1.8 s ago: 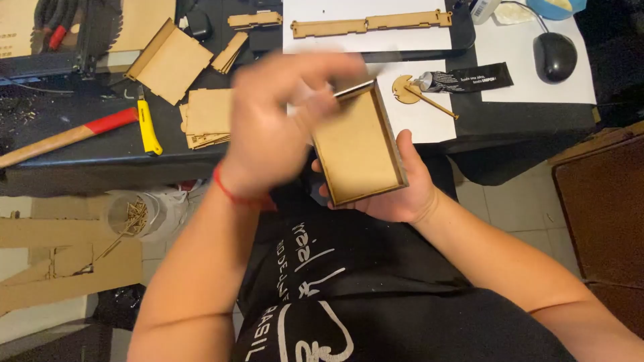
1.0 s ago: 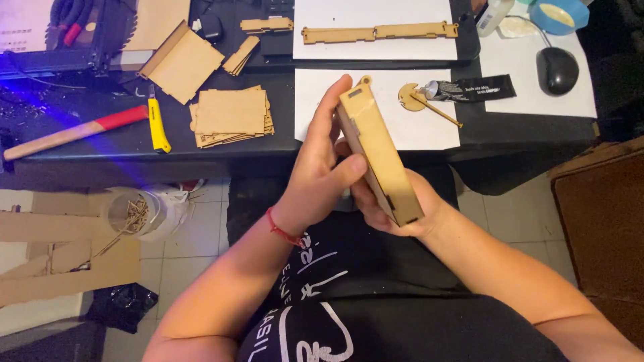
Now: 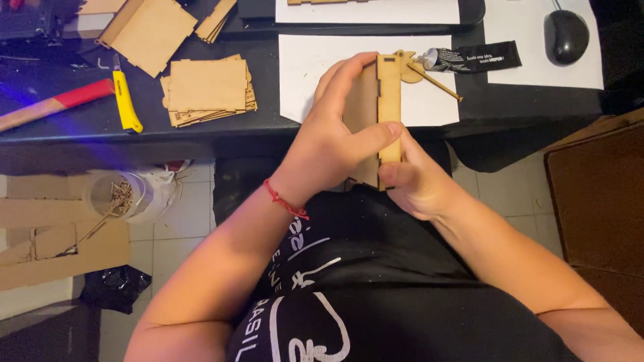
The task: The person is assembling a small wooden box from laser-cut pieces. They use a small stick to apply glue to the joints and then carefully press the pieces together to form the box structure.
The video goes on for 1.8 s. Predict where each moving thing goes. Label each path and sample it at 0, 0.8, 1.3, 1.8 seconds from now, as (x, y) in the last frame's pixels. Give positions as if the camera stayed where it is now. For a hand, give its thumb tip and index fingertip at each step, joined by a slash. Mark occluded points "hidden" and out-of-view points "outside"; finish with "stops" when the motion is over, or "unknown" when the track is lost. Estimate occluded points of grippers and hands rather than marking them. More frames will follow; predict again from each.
assembled wooden box: (378, 119) (384, 130) (411, 162) (397, 140)
left hand: (391, 126)/(376, 58) (417, 174)/(366, 23) (421, 173)/(419, 90) (406, 131)/(393, 64)
right hand: (380, 167)/(363, 125) (357, 210)/(352, 178) (421, 213)/(375, 125) (452, 155)/(355, 147)

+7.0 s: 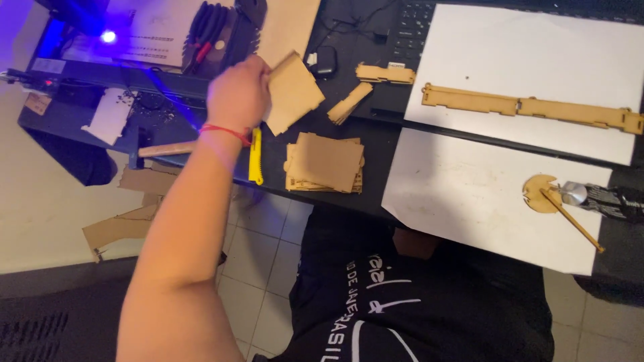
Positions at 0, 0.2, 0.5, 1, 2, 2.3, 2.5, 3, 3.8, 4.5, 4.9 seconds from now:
wooden panel with one attached side wall: (290, 93) (301, 72) (453, 168) (474, 186) (457, 173) stops
short tabbed wooden strip: (349, 103) (349, 103) (349, 103) (349, 103) (349, 103) (357, 100) (356, 101) (452, 182) (534, 187) stops
left hand: (263, 76)/(264, 76) (270, 56)/(270, 54) (419, 124)/(430, 135) (451, 154)/(470, 155) (344, 97)/(338, 102) (356, 107)/(345, 105) (351, 112)/(342, 110) (436, 194)/(445, 194) (521, 203)/(513, 190) (531, 206)/(511, 195) (520, 198)/(509, 194)

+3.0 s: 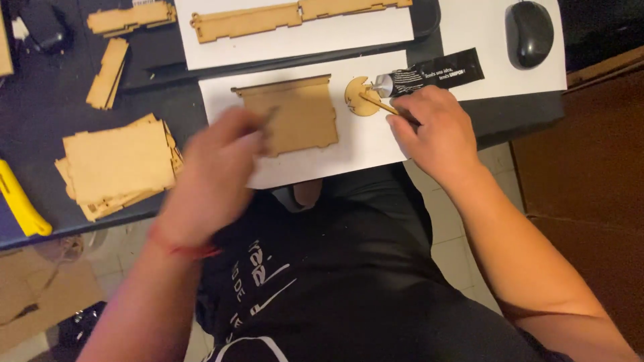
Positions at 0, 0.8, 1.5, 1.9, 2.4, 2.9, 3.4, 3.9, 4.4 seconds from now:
short tabbed wooden strip: (265, 123) (352, 92) (349, 92) (349, 96) (344, 87) (329, 91) (372, 142) (388, 177) (391, 189)
thin wooden glue stick: (387, 107) (391, 111) (387, 107) (389, 104) (412, 85) (433, 94) (418, 140) (443, 159) (442, 175)
left hand: (250, 144)/(265, 138) (349, 113)/(336, 104) (354, 113)/(334, 110) (339, 109)/(328, 110) (331, 104)/(336, 81) (326, 117)/(320, 118) (360, 162)/(358, 176) (381, 198)/(371, 207) (387, 211)/(382, 211)
right hand: (397, 117)/(397, 103) (409, 117)/(402, 110) (402, 118)/(390, 103) (402, 118)/(392, 99) (429, 105)/(417, 84) (451, 109)/(439, 99) (435, 158)/(435, 147) (461, 180)/(460, 169) (460, 190)/(461, 190)

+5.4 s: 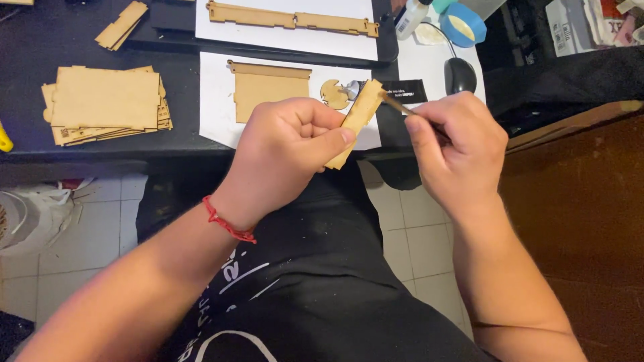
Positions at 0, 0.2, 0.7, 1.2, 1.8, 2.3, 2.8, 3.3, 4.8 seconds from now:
short tabbed wooden strip: (356, 122) (355, 123) (356, 125) (355, 126) (353, 120) (351, 110) (347, 108) (299, 88) (334, 71)
thin wooden glue stick: (408, 113) (405, 113) (388, 137) (389, 125) (390, 117) (375, 141) (374, 155) (383, 116) (377, 100)
left hand: (349, 134)/(343, 144) (349, 135)/(345, 144) (349, 135)/(351, 140) (349, 136)/(352, 138) (338, 134)/(355, 129) (338, 131)/(348, 122) (336, 131)/(346, 123) (296, 106)/(298, 100) (324, 79)/(328, 82)
right hand: (416, 113)/(416, 123) (413, 117)/(413, 128) (395, 136)/(397, 138) (401, 130)/(398, 134) (407, 128)/(398, 132) (387, 145)/(386, 150) (386, 157)/(387, 162) (395, 130)/(389, 135) (384, 99)/(386, 114)

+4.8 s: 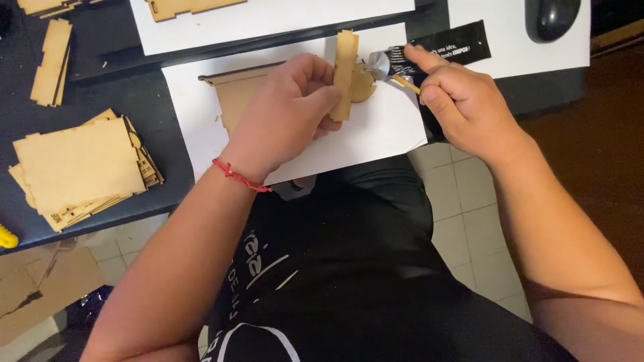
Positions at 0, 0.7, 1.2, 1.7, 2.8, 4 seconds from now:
short tabbed wooden strip: (344, 75) (346, 76) (343, 75) (345, 80) (308, 104) (324, 88)
thin wooden glue stick: (413, 87) (380, 85) (375, 89) (376, 94) (412, 77) (379, 134)
left hand: (331, 93)/(338, 92) (333, 92)/(335, 93) (330, 92)/(336, 92) (330, 95)/(335, 96) (295, 126)/(305, 129) (312, 123)/(321, 119)
right hand: (424, 88)/(427, 104) (387, 92)/(397, 103) (379, 97)/(401, 111) (390, 94)/(399, 109) (416, 91)/(429, 83) (395, 135)/(396, 135)

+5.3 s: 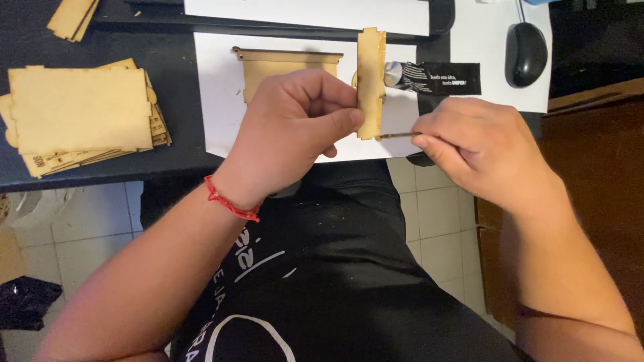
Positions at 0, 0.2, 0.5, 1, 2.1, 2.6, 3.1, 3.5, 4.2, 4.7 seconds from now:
short tabbed wooden strip: (370, 83) (369, 83) (368, 82) (367, 82) (373, 82) (371, 81) (370, 84) (372, 89) (384, 101) (383, 104)
thin wooden glue stick: (406, 135) (406, 132) (406, 133) (408, 137) (417, 134) (407, 137) (417, 136) (435, 129) (421, 128) (422, 118)
left hand: (361, 114)/(358, 113) (358, 115)/(357, 112) (358, 114)/(356, 112) (359, 113)/(357, 113) (367, 112)/(362, 116) (368, 111)/(359, 116) (367, 114)/(360, 118) (368, 118)/(363, 119) (369, 128)/(373, 127) (365, 132)/(368, 132)
right hand: (419, 131)/(416, 135) (419, 131)/(417, 136) (418, 133)/(415, 135) (424, 137)/(417, 129) (431, 133)/(429, 127) (424, 136)/(423, 131) (429, 136)/(433, 133) (441, 132)/(447, 127) (436, 126)/(436, 117) (434, 117)/(436, 108)

